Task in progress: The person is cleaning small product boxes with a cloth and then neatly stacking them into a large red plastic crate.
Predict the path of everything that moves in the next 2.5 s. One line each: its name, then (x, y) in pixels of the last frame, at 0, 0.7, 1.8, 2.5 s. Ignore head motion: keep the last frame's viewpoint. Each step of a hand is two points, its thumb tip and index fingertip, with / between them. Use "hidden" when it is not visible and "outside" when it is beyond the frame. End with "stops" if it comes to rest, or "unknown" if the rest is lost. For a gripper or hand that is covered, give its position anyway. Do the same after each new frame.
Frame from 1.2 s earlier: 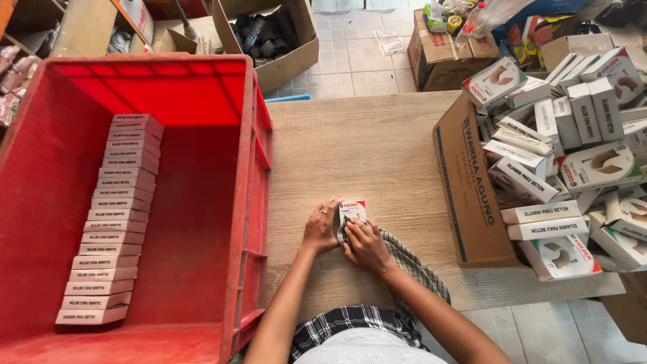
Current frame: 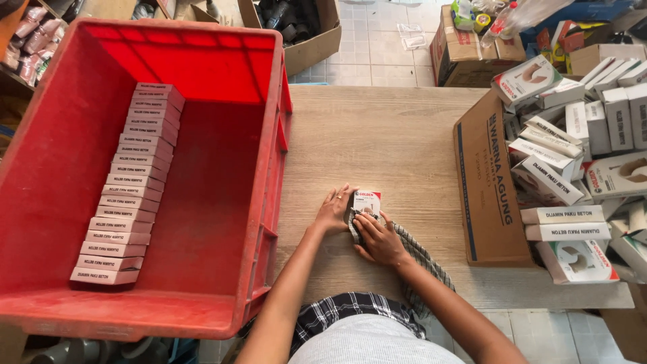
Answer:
right hand: (353, 245)/(353, 219) (358, 246)/(359, 225) (348, 222)/(353, 199) (362, 229)/(368, 204)

